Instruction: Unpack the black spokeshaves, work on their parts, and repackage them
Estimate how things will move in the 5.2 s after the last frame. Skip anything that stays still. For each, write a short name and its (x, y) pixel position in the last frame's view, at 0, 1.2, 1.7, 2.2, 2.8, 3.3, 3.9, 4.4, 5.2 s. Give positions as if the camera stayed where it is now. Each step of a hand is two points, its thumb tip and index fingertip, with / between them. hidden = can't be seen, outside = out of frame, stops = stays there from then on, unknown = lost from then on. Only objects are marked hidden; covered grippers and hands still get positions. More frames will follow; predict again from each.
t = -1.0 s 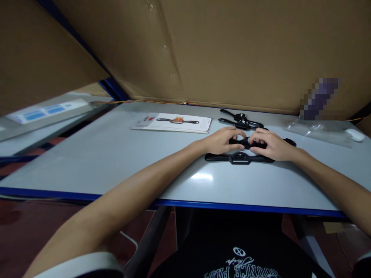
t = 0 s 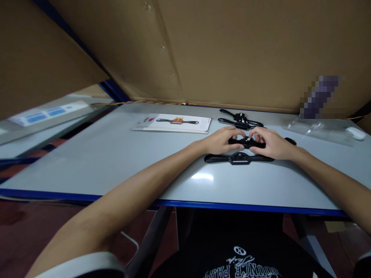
right hand: (251, 149)/(249, 140) (256, 146)/(251, 140) (253, 141)/(248, 139) (253, 139)/(252, 141) (253, 141)/(252, 141) (254, 142)/(252, 141) (252, 139)/(242, 137) (252, 140)/(242, 137) (247, 140)/(250, 140)

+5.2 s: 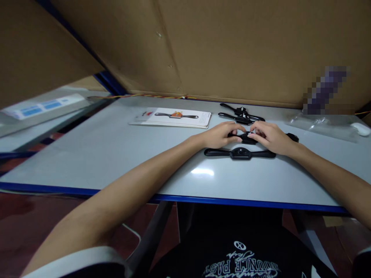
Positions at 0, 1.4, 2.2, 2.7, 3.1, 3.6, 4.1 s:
black spokeshave: (248, 138) (247, 136) (246, 137) (242, 126) stops
left hand: (242, 140)/(245, 134) (242, 139)/(245, 133) (242, 138)/(244, 133) (233, 128)/(235, 122) (242, 125)/(235, 128) (245, 127)/(237, 134) (246, 129)/(240, 135)
right hand: (248, 135)/(251, 136) (249, 131)/(252, 140) (248, 132)/(251, 141) (276, 113)/(283, 123) (291, 129)/(291, 132) (268, 134)/(262, 134) (272, 135)/(264, 137)

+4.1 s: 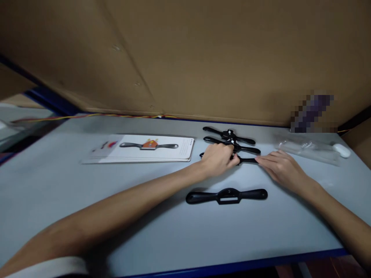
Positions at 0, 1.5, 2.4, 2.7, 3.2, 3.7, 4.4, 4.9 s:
black spokeshave: (228, 196) (237, 188) (237, 185) (243, 185) stops
black cap plate with blade: hidden (278, 166) (273, 164) (247, 180) (244, 180) (244, 178) (242, 178) (241, 180)
left hand: (235, 155)/(229, 160) (220, 187)/(213, 179) (223, 185)/(211, 181) (231, 189)/(221, 186) (229, 188)/(221, 185) (230, 188)/(225, 181) (229, 187)/(237, 167) (230, 187)/(238, 167)
right hand: (263, 163)/(255, 162) (280, 173)/(279, 164) (273, 166)/(266, 157) (250, 179)/(241, 168) (249, 177)/(238, 167) (248, 176)/(239, 166) (245, 180)/(237, 171) (247, 182)/(238, 174)

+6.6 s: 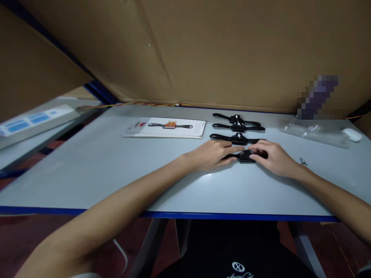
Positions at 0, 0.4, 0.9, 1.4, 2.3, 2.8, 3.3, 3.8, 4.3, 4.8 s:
small silver thumb screw: (303, 161) (303, 161) (303, 161) (302, 161) (258, 144) (253, 146) (250, 149) (245, 151) stops
right hand: (250, 155)/(245, 153) (251, 154)/(246, 152) (287, 142)/(292, 145) (302, 163)/(307, 167) (260, 140)/(263, 141) (256, 148)/(250, 145) (253, 150)/(247, 146) (252, 153)/(242, 152) (252, 152)/(244, 154) (253, 151)/(246, 155)

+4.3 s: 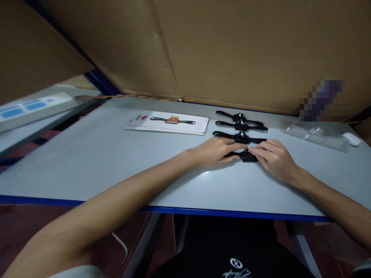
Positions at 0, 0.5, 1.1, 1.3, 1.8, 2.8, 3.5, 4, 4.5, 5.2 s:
left hand: (238, 156)/(245, 147) (238, 156)/(242, 150) (238, 157)/(241, 150) (238, 157)/(241, 151) (237, 156)/(234, 154) stops
right hand: (254, 151)/(246, 153) (256, 150)/(248, 155) (253, 151)/(248, 152) (253, 150)/(248, 152) (254, 151)/(248, 152) (252, 151)/(249, 154) (252, 156)/(253, 159) (252, 154)/(249, 155) (253, 159)/(249, 161) (254, 156)/(245, 156)

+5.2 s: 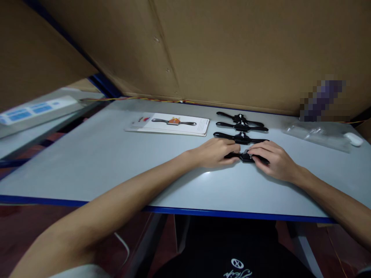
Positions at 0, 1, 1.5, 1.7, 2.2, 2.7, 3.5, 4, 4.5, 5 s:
left hand: (237, 158)/(235, 156) (238, 157)/(246, 150) (237, 158)/(247, 149) (238, 158)/(249, 149) (238, 158)/(250, 149) (237, 158)/(250, 151) (237, 157)/(247, 152) (237, 158)/(248, 150) (237, 158)/(249, 148) (237, 157)/(248, 145)
right hand: (255, 156)/(246, 157) (254, 153)/(250, 155) (253, 154)/(252, 157) (253, 153)/(254, 158) (254, 158)/(249, 159) (255, 153)/(251, 152) (255, 152)/(256, 157) (253, 156)/(252, 158) (254, 158)/(246, 155) (255, 156)/(246, 152)

